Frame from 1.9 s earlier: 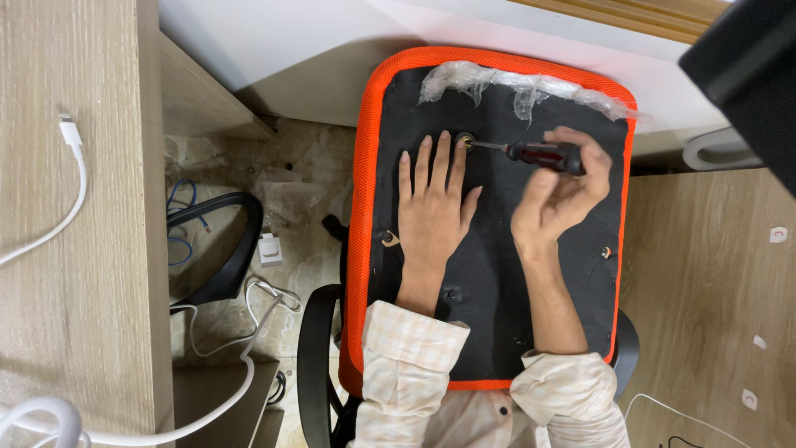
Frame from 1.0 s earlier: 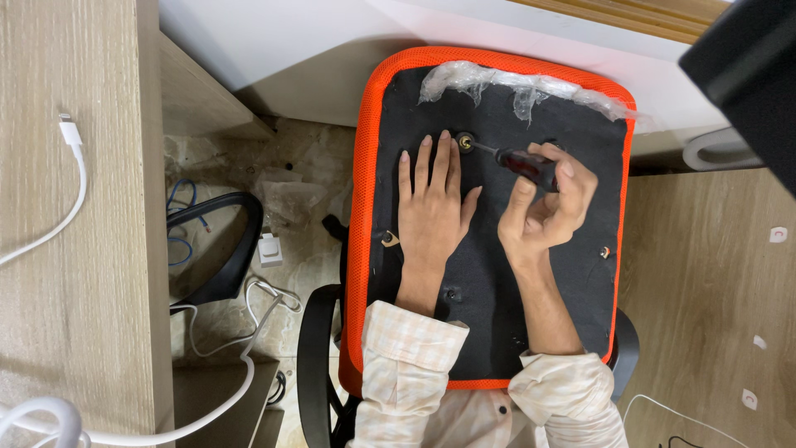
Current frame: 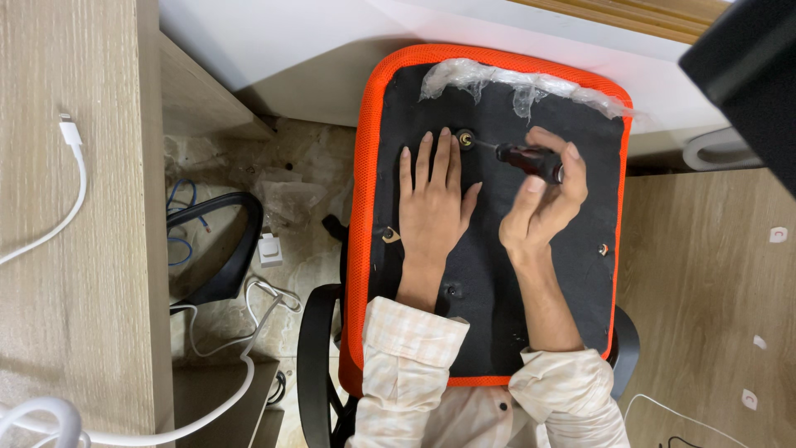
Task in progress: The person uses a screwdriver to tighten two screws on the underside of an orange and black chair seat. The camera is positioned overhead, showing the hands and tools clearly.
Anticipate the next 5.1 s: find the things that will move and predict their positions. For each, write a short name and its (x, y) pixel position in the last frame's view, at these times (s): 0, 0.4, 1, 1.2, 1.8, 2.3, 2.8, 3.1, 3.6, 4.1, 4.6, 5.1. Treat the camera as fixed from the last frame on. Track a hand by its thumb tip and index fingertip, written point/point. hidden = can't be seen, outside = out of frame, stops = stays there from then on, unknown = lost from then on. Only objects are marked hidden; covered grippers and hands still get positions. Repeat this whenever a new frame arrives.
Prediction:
right hand: (526, 175)/(569, 150) (534, 166)/(587, 145) (529, 165)/(585, 142) (539, 178)/(575, 148) (543, 166)/(594, 146) (532, 176)/(578, 157) (539, 171)/(589, 149) (547, 173)/(598, 152) (532, 179)/(574, 152) (532, 174)/(577, 150) (535, 172)/(589, 147) (542, 184)/(589, 151)

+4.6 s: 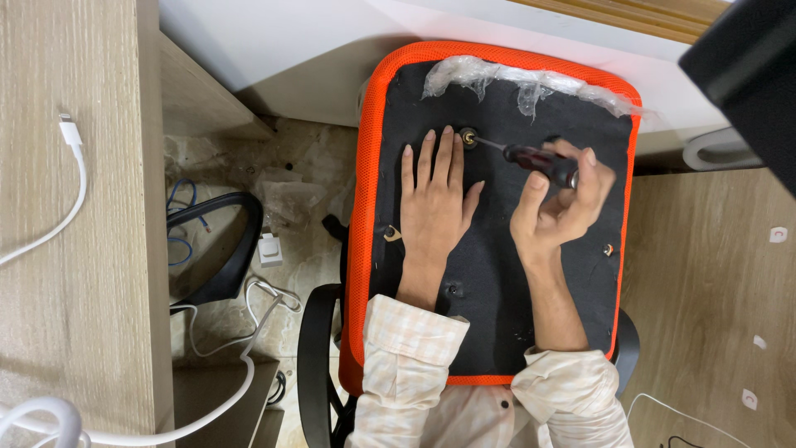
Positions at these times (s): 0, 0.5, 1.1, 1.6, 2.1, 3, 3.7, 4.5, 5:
right hand: (537, 171)/(592, 147) (544, 183)/(592, 151) (535, 174)/(583, 155) (548, 165)/(600, 141) (548, 175)/(600, 143) (544, 174)/(597, 150) (559, 174)/(605, 145) (549, 177)/(597, 150) (551, 172)/(599, 149)

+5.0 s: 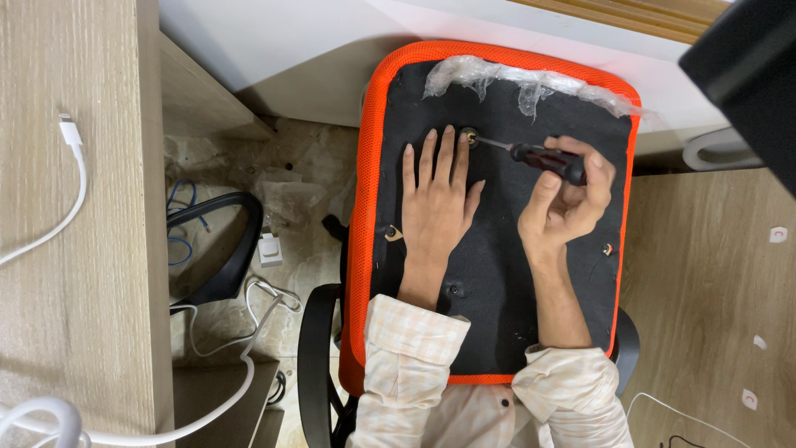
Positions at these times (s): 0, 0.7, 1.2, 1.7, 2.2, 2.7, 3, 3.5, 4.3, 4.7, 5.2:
black and red screwdriver: (539, 158) (542, 158) (532, 161) (541, 157) (532, 160) (540, 159) (537, 159) (540, 155) (540, 155) (540, 142) (532, 126)
right hand: (550, 172)/(599, 148) (555, 171)/(604, 144) (546, 179)/(587, 154) (550, 176)/(598, 148) (539, 176)/(581, 150) (556, 183)/(600, 149) (545, 174)/(593, 148) (549, 173)/(603, 143) (555, 173)/(600, 141) (548, 156)/(602, 116) (532, 132)/(580, 99)

